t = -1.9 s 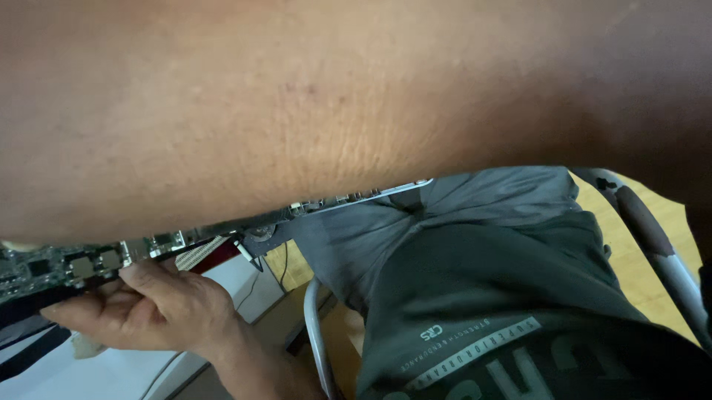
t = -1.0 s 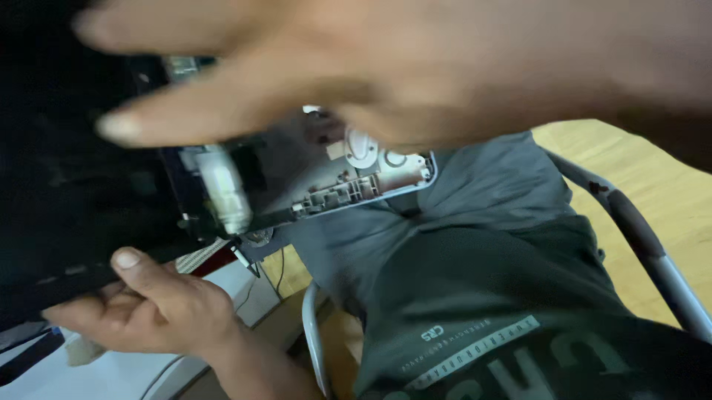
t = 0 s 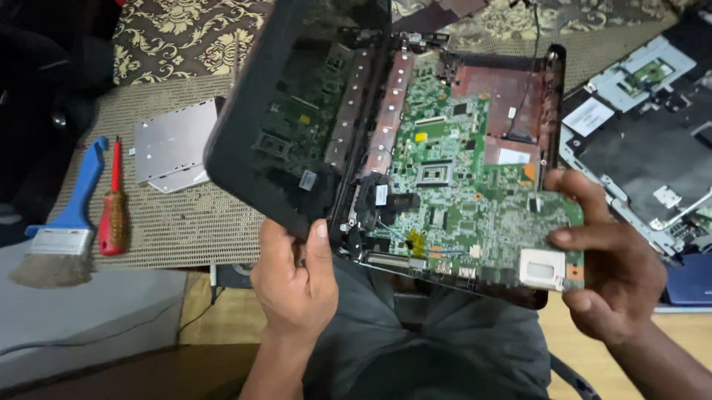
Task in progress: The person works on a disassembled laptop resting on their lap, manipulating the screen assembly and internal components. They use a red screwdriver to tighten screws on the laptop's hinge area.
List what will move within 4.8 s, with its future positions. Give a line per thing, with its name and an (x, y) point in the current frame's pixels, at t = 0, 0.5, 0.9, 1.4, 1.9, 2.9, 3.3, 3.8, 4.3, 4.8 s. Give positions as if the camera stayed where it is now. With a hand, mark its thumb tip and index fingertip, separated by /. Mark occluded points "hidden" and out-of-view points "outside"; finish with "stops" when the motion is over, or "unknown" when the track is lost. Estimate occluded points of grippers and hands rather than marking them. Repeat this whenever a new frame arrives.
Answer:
open black laptop: (389, 144) (384, 169) (397, 176) (404, 181) (394, 177) (390, 173) (379, 172) (389, 169) (390, 174) (367, 172)
green motherboard: (473, 200) (469, 204) (468, 209) (464, 208) (456, 203) (446, 202) (436, 203) (442, 204) (439, 210) (439, 211)
left hand: (318, 236)/(299, 212) (322, 236)/(296, 202) (322, 238)/(292, 195) (326, 235)/(292, 195) (305, 228)/(258, 194) (298, 230)/(302, 178) (290, 226)/(285, 171) (307, 220)/(308, 185) (315, 230)/(310, 184) (313, 231)/(316, 193)
right hand: (570, 300)/(561, 249) (582, 313)/(570, 251) (570, 313)/(562, 256) (554, 310)/(551, 261) (537, 316)/(538, 260) (519, 314)/(514, 267) (500, 312)/(494, 264) (512, 314)/(502, 275) (491, 333)/(494, 255) (477, 316)/(472, 236)

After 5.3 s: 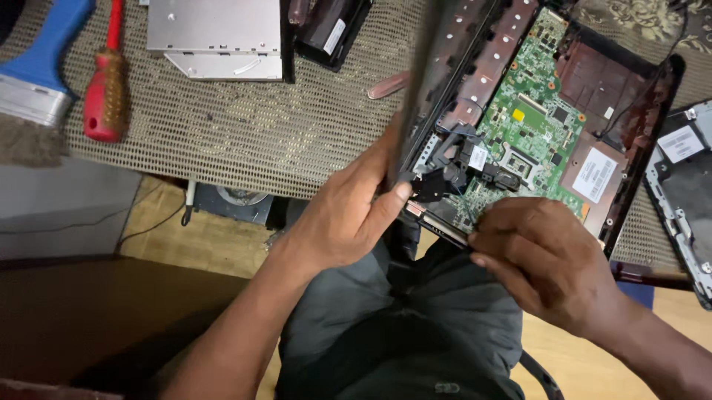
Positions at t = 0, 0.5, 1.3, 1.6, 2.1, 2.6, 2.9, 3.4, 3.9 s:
open black laptop: (506, 133) (516, 115) (495, 96) (493, 83) (475, 85) (471, 78) (477, 79) (486, 77) (488, 83)
green motherboard: (523, 172) (531, 123) (560, 91) (558, 89) (553, 121) (556, 115) (557, 115) (554, 110) (557, 101)
left hand: (407, 192)/(405, 120) (411, 189)/(406, 112) (398, 187)/(398, 169) (393, 192)/(388, 188) (386, 196)/(368, 210) (389, 195)/(371, 210) (390, 193)/(378, 201) (391, 195)/(374, 205) (393, 196)/(382, 199)
right hand: (477, 264)/(476, 247) (449, 271)/(469, 181) (488, 191)/(509, 137) (463, 168)/(454, 113) (438, 191)/(448, 130) (454, 185)/(437, 144) (443, 189)/(442, 130) (452, 199)/(465, 129) (444, 187)/(461, 112)

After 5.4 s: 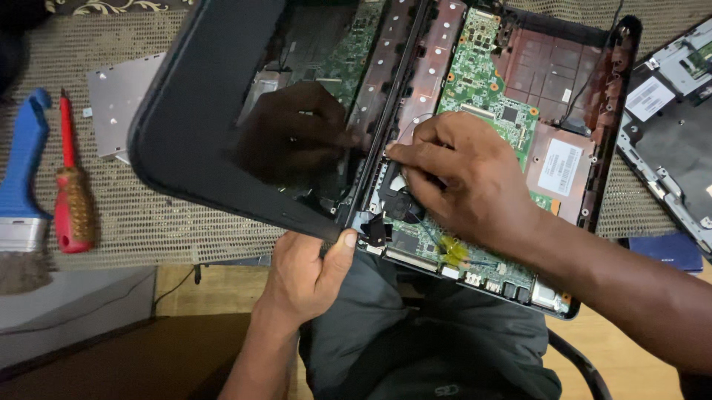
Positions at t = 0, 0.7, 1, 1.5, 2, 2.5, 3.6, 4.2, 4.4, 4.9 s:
green motherboard: (495, 120) (490, 112) (491, 111) (500, 123) (503, 102) (498, 129) (496, 130) (503, 122) (500, 123) (485, 132)
left hand: (349, 244)/(332, 265) (348, 244)/(326, 270) (349, 247)/(344, 244) (346, 246)/(341, 245) (344, 247)/(337, 250) (344, 246)/(338, 247) (346, 245)/(346, 222) (344, 245)/(344, 236) (344, 245)/(343, 223) (349, 248)/(344, 249)
right hand: (404, 169)/(393, 157) (408, 175)/(396, 158) (398, 185)/(394, 168) (397, 183)/(387, 162) (422, 157)/(413, 143) (396, 172)/(383, 160) (388, 218)/(383, 185) (404, 211)/(393, 163) (393, 227)/(390, 172) (443, 205)/(420, 160)

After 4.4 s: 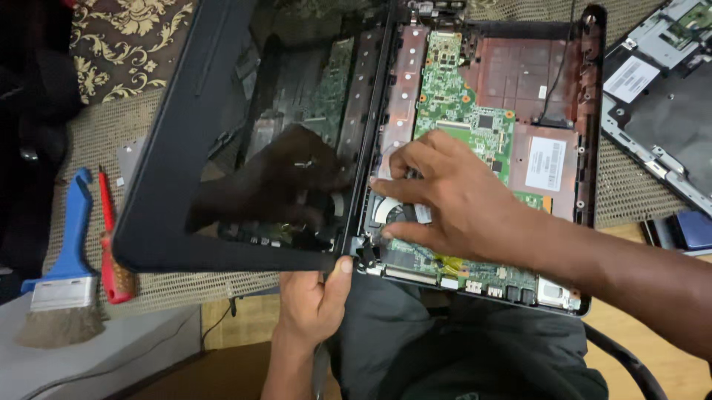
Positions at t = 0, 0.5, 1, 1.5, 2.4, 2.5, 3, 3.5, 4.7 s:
open black laptop: (378, 139) (379, 146) (379, 141) (382, 136) (372, 139) (375, 142) (375, 148) (383, 151) (395, 160)
green motherboard: (473, 133) (458, 145) (464, 142) (462, 128) (473, 152) (468, 159) (468, 166) (471, 166) (463, 170)
left hand: (344, 269)/(343, 247) (348, 271)/(347, 272) (347, 270)/(346, 252) (347, 268)/(348, 264) (344, 269)/(336, 243) (345, 269)/(338, 246) (357, 262)/(346, 255) (372, 270)/(348, 246) (354, 272)/(327, 238)
right hand: (383, 247)/(374, 196) (428, 220)/(398, 182) (410, 238)/(391, 208) (413, 219)/(388, 189) (400, 269)/(383, 238) (397, 279)/(382, 242) (394, 309)/(385, 246) (402, 306)/(380, 239) (402, 306)/(380, 241)

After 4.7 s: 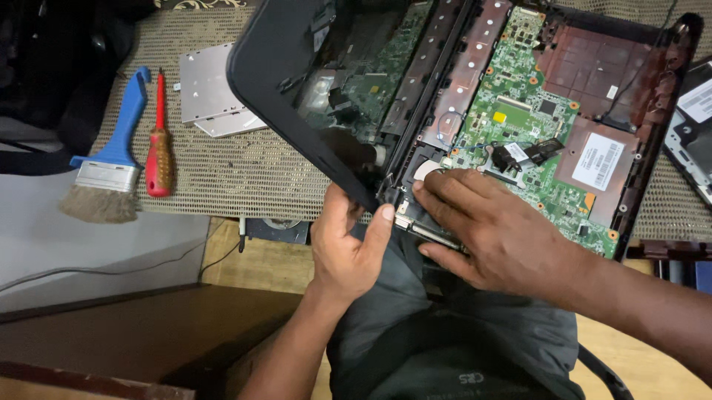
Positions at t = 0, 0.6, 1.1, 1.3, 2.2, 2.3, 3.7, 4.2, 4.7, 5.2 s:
open black laptop: (456, 117) (451, 114) (449, 113) (452, 111) (453, 133) (453, 131) (461, 112) (465, 108) (464, 95) (463, 92)
green motherboard: (523, 139) (514, 129) (510, 128) (507, 127) (476, 132) (474, 133) (497, 123) (512, 125) (513, 114) (514, 115)
left hand: (387, 215)/(367, 179) (378, 214)/(374, 197) (378, 212)/(375, 208) (377, 213)/(374, 209) (373, 213)/(369, 179) (374, 213)/(369, 179) (377, 210)/(379, 202) (377, 228)/(355, 188) (223, 166)/(230, 161) (244, 162)/(242, 169)
right hand: (422, 260)/(417, 195) (432, 235)/(417, 187) (419, 213)/(414, 187) (415, 216)/(413, 187) (418, 216)/(416, 193) (421, 216)/(419, 192) (416, 218)/(414, 194) (431, 219)/(423, 195) (445, 225)/(428, 193) (441, 220)/(427, 193)

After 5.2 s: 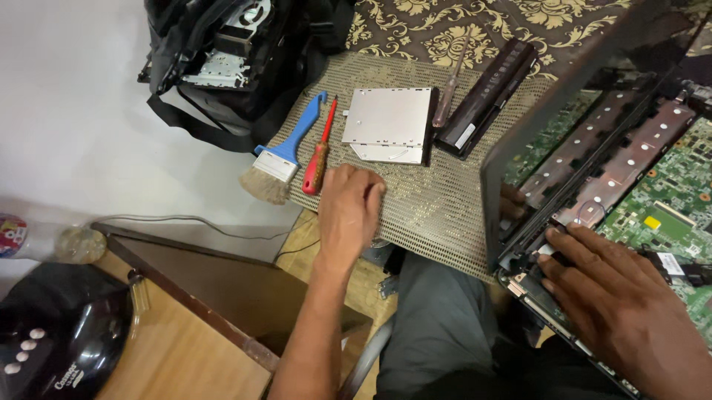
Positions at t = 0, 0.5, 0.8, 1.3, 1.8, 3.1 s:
open black laptop: (617, 189) (595, 205) (590, 205) (596, 207) (618, 219) (616, 190)
green motherboard: (673, 228) (637, 219) (625, 218) (631, 221) (661, 235) (673, 226)
left hand: (384, 191)/(378, 195) (364, 189)/(365, 184) (372, 190)/(372, 191) (374, 180)/(376, 179) (400, 191)/(400, 188) (313, 191)/(313, 175)

